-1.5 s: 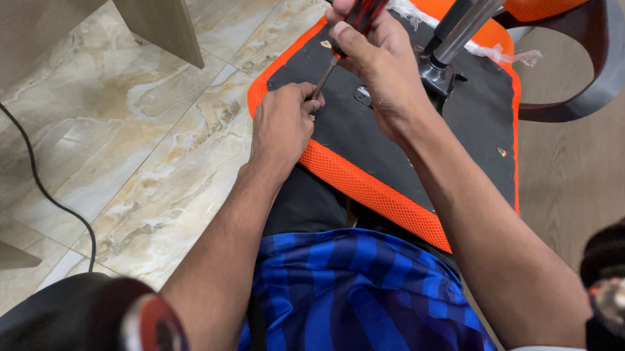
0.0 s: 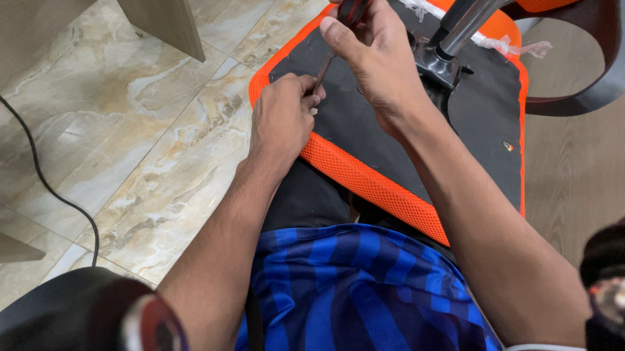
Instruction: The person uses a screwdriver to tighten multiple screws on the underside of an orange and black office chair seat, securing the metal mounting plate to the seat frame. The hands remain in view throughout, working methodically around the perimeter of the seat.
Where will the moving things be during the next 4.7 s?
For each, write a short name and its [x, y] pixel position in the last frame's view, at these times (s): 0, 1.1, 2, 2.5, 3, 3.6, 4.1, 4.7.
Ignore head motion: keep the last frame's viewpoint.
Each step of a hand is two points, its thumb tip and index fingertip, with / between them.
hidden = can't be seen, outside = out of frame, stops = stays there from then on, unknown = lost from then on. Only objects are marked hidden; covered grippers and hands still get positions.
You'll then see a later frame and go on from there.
red and black screwdriver: [344, 23] [333, 24] [343, 21] [345, 29] [346, 34] [333, 38] [341, 36] [336, 24]
left hand: [312, 99]/[316, 98] [305, 100]/[315, 92] [310, 99]/[316, 95] [307, 101]/[314, 97] [296, 81]/[301, 70] [313, 95]/[317, 94] [316, 94]/[317, 93] [320, 89]/[314, 78]
right hand: [321, 22]/[330, 1] [342, 28]/outside [317, 17]/outside [328, 20]/outside [325, 21]/[345, 10] [328, 16]/[329, 0] outside outside

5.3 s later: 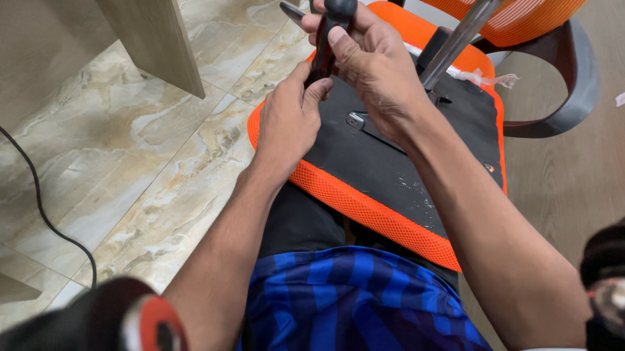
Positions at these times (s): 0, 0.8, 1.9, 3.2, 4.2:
left hand: [327, 76]/[325, 67] [332, 85]/[327, 79] [328, 84]/[321, 73] [322, 82]/[324, 91] [333, 93]/[331, 72]
right hand: [333, 29]/[320, 7] [335, 31]/[323, 14] [316, 33]/[315, 17] [312, 36]/[313, 27] unknown

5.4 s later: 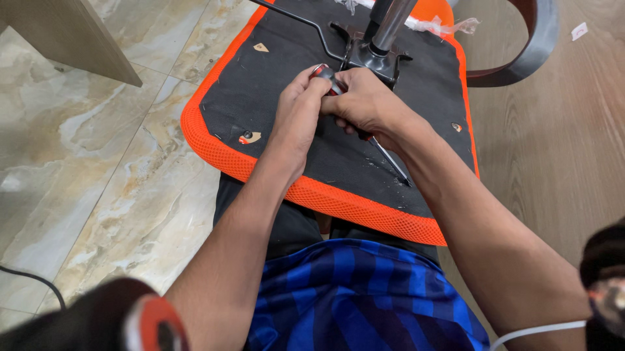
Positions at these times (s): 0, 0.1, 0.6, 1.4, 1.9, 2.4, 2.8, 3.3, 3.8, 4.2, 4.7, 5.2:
red and black screwdriver: [355, 113] [350, 116] [210, 62] [249, 135] stops
left hand: [326, 82]/[339, 78] [328, 70]/[332, 79] outside/[158, 7] [292, 107]/[275, 95] [293, 109]/[278, 95] [298, 111]/[282, 96] stops
right hand: [319, 105]/[329, 108] [315, 104]/[322, 109] [319, 100]/[319, 97] [312, 96]/[312, 85] [307, 98]/[310, 87] [305, 99]/[315, 91] stops

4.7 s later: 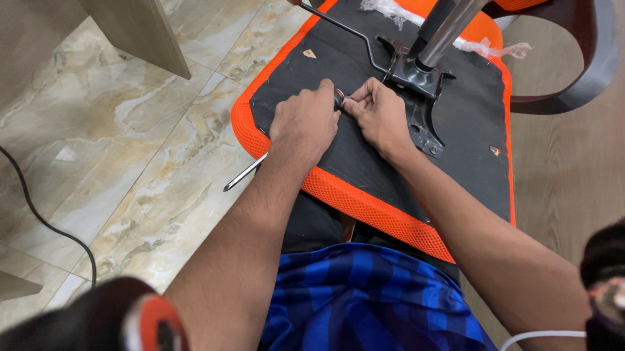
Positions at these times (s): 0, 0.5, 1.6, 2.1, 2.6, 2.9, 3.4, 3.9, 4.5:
red and black screwdriver: [287, 137] [287, 136] [298, 80] [388, 28] [400, 36] [401, 37] [387, 33] [394, 27] [400, 30]
left hand: [338, 115]/[323, 100] [338, 115]/[323, 99] [330, 56]/[305, 54] [375, 8]/[375, 17] [343, 101]/[347, 94] [346, 102]/[346, 95] [363, 86]/[361, 83] [362, 89]/[361, 92] [361, 90]/[359, 93]
right hand: [344, 104]/[352, 102] [344, 104]/[352, 102] [353, 85]/[346, 84] [378, 31]/[375, 18] [399, 23]/[403, 14] [397, 29]/[400, 17] [365, 36]/[380, 18] [373, 29]/[397, 13] [370, 33]/[394, 13]

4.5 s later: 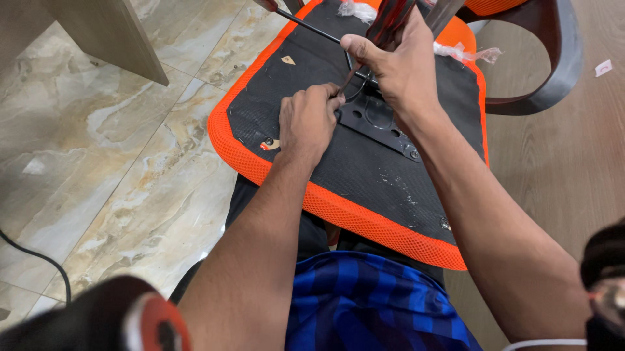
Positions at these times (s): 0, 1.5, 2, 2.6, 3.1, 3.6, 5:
red and black screwdriver: [376, 37] [371, 35] [383, 37] [370, 32] [377, 39] [358, 33] [362, 36]
right hand: [346, 40]/[370, 20] [345, 51]/[365, 35] [346, 46]/[373, 27] [339, 50]/[355, 34] [347, 49]/[356, 40] [344, 52]/[348, 31] [342, 48]/[356, 33]

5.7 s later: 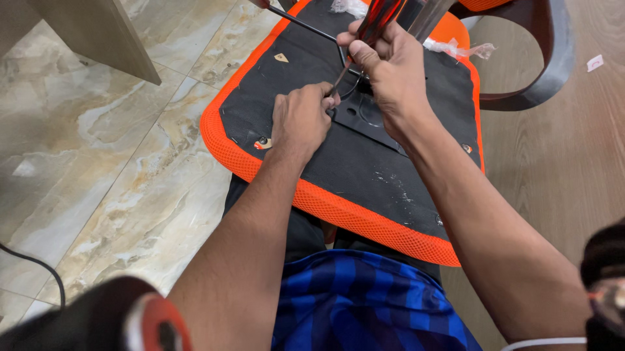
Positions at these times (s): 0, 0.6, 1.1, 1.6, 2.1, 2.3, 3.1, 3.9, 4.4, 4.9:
red and black screwdriver: [367, 34] [370, 36] [371, 36] [367, 37] [370, 36] [351, 39] [362, 38] [363, 42] [360, 40] [353, 41]
left hand: [331, 99]/[333, 103] [333, 102]/[334, 102] [335, 102]/[335, 101] [334, 101]/[332, 98] [334, 103]/[334, 101] [330, 107]/[333, 107] [335, 103]/[335, 104] [329, 106]/[331, 105] [330, 105]/[331, 103] [328, 113]/[332, 107]
right hand: [352, 43]/[357, 27] [345, 45]/[366, 30] [347, 41]/[371, 27] [340, 39]/[360, 22] [346, 41]/[366, 23] [352, 43]/[352, 23] [347, 39]/[358, 21] [357, 40]/[357, 27] [348, 50]/[351, 29] [346, 60]/[349, 42]

